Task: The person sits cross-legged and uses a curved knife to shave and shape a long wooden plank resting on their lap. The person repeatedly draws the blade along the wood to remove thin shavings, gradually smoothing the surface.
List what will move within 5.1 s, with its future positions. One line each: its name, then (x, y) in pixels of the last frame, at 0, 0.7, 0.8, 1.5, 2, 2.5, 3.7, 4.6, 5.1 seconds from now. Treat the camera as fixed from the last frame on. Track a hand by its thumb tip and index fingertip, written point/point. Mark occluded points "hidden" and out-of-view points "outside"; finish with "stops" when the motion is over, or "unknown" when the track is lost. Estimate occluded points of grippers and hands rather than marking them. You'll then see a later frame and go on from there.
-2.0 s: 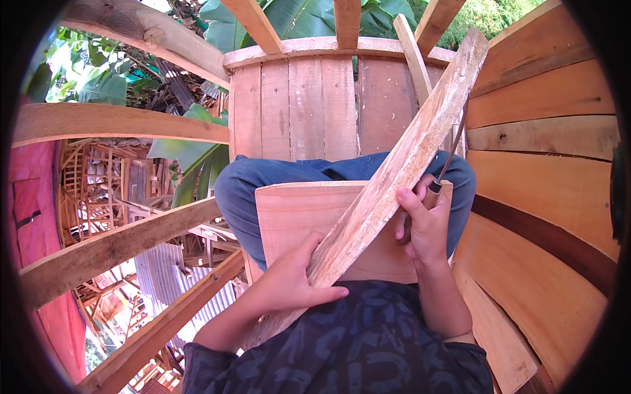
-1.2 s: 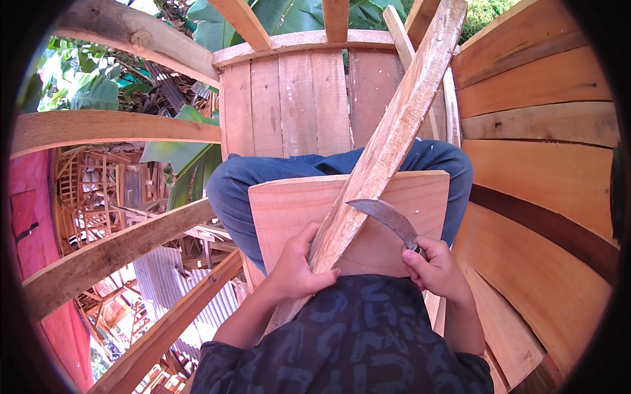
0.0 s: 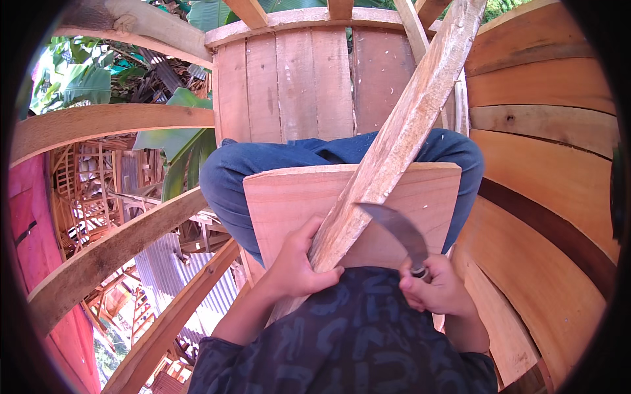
curved knife with wooden handle: (408, 236) (383, 239) (396, 221) (482, 182) (397, 222) (397, 219) (402, 219) (562, 196) (565, 197)
right hand: (401, 275)/(407, 277) (388, 274)/(392, 275) (390, 266)/(393, 269) (463, 207)/(456, 215) (403, 248)/(401, 260) (400, 251)/(403, 263) (399, 254)/(399, 263) (535, 213)/(525, 222) (535, 203)/(526, 207)

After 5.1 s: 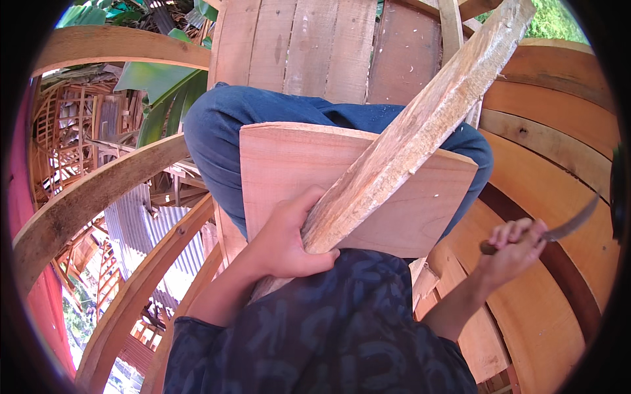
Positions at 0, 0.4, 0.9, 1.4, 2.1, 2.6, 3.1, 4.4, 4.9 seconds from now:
long rough wooden plank: (409, 143) (414, 142) (416, 138) (410, 140) (409, 144) (403, 143) (398, 143) (390, 146) (394, 147)
curved knife with wooden handle: (567, 228) (418, 204) (468, 208) (415, 197) (407, 213) (531, 172) (404, 199) (413, 204) (410, 206)
right hand: (541, 225)/(530, 225) (412, 238)/(412, 251) (452, 244)/(447, 253) (405, 230)/(410, 237) (418, 239)/(417, 247) (496, 181)/(488, 194) (397, 228)/(410, 238) (410, 234)/(417, 238) (401, 231)/(405, 237)

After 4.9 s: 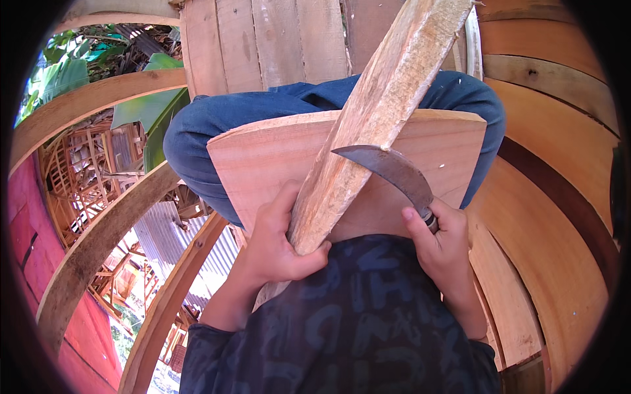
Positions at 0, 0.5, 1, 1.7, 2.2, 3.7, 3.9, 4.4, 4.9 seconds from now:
long rough wooden plank: (375, 118) (376, 122) (378, 120) (388, 116) (388, 115) (391, 111) (391, 105) (384, 94) (392, 91)
curved knife with wooden handle: (408, 180) (402, 183) (403, 184) (399, 189) (408, 179) (443, 179) (509, 191) (514, 146) (398, 178)
right hand: (402, 212)/(411, 217) (386, 222)/(398, 232) (387, 222)/(394, 244) (390, 231)/(405, 255) (389, 213)/(395, 229) (420, 188)/(429, 211) (458, 221)/(456, 243) (468, 159)/(466, 183) (384, 214)/(390, 226)

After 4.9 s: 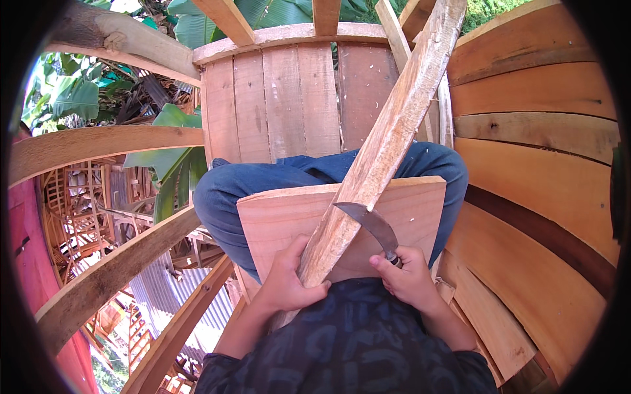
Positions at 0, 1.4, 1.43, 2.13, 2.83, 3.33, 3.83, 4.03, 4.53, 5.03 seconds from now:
long rough wooden plank: (375, 165) (389, 158) (393, 158) (421, 161) (408, 144) (397, 146) (387, 142) (412, 160) (400, 149) (409, 152)
curved knife with wooden handle: (381, 231) (450, 157) (451, 151) (465, 163) (382, 240) (380, 243) (438, 220) (425, 214) (402, 259) (470, 170)
left hand: (327, 284)/(321, 243) (322, 297)/(304, 263) (323, 299)/(305, 265) (344, 302)/(347, 275) (352, 289)/(348, 249) (349, 289)/(340, 253) (347, 292)/(331, 250) (348, 312)/(334, 255) (349, 309)/(331, 247) (345, 309)/(321, 261)
right hand: (371, 260)/(376, 269) (410, 197)/(417, 202) (409, 195)/(417, 200) (426, 189)/(418, 197) (375, 258)/(396, 251) (373, 252)/(412, 238) (438, 244)/(410, 209) (385, 249)/(358, 223) (390, 277)/(416, 261) (454, 194)/(461, 209)

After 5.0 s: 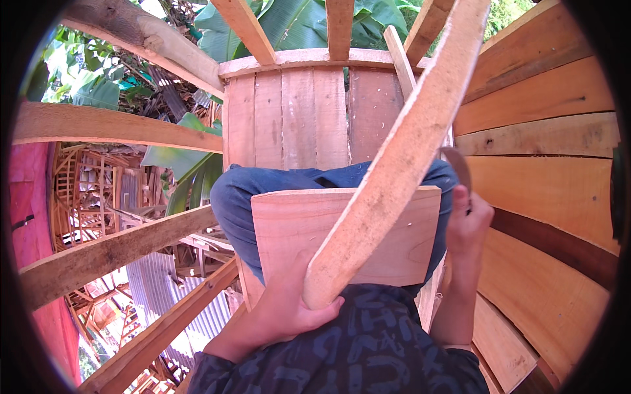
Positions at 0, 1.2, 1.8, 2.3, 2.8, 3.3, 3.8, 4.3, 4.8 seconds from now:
long rough wooden plank: (406, 158) (391, 162) (412, 167) (405, 171) (431, 186) (414, 172) (384, 164) (386, 173) (377, 174)
curved knife with wooden handle: (462, 175) (374, 260) (402, 261) (446, 224) (515, 166) (445, 189) (385, 236) (362, 241) (474, 192)
left hand: (343, 300)/(324, 252) (343, 295)/(318, 245) (346, 298)/(327, 247) (334, 307)/(314, 251) (345, 314)/(329, 263) (347, 283)/(337, 235) (334, 285)/(351, 248) (330, 291)/(349, 251) (321, 301)/(338, 259)
right hand: (447, 195)/(456, 214) (365, 270)/(406, 264) (409, 260)/(432, 254) (436, 235)/(458, 245) (506, 179)/(488, 201) (402, 201)/(389, 185) (377, 248)/(397, 242) (357, 252)/(393, 250) (468, 209)/(466, 230)

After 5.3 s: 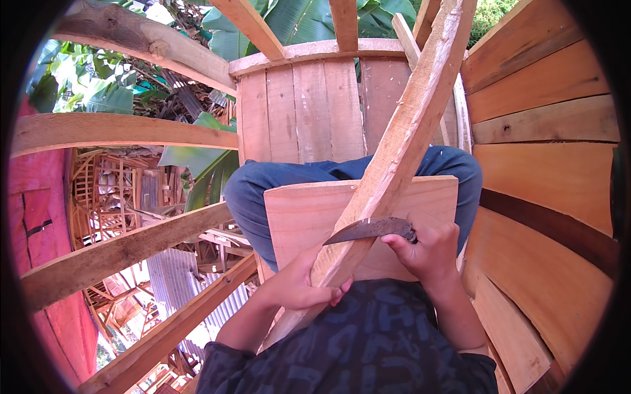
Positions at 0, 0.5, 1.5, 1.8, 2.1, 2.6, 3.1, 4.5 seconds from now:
long rough wooden plank: (392, 165) (407, 172) (407, 166) (401, 166) (396, 167) (395, 166) (384, 169) (427, 184)
curved knife with wooden handle: (382, 228) (403, 243) (382, 263) (388, 251) (392, 243) (399, 244) (405, 246) (520, 173)
left hand: (340, 292)/(357, 251) (341, 301)/(360, 262) (349, 285)/(346, 251) (350, 283)/(343, 248) (344, 282)/(341, 252) (344, 284)/(337, 248) (338, 284)/(335, 251) (346, 310)/(357, 267)
right hand: (380, 233)/(417, 234) (406, 247)/(431, 249) (378, 273)/(411, 271) (382, 260)/(422, 253) (381, 254)/(426, 246) unknown

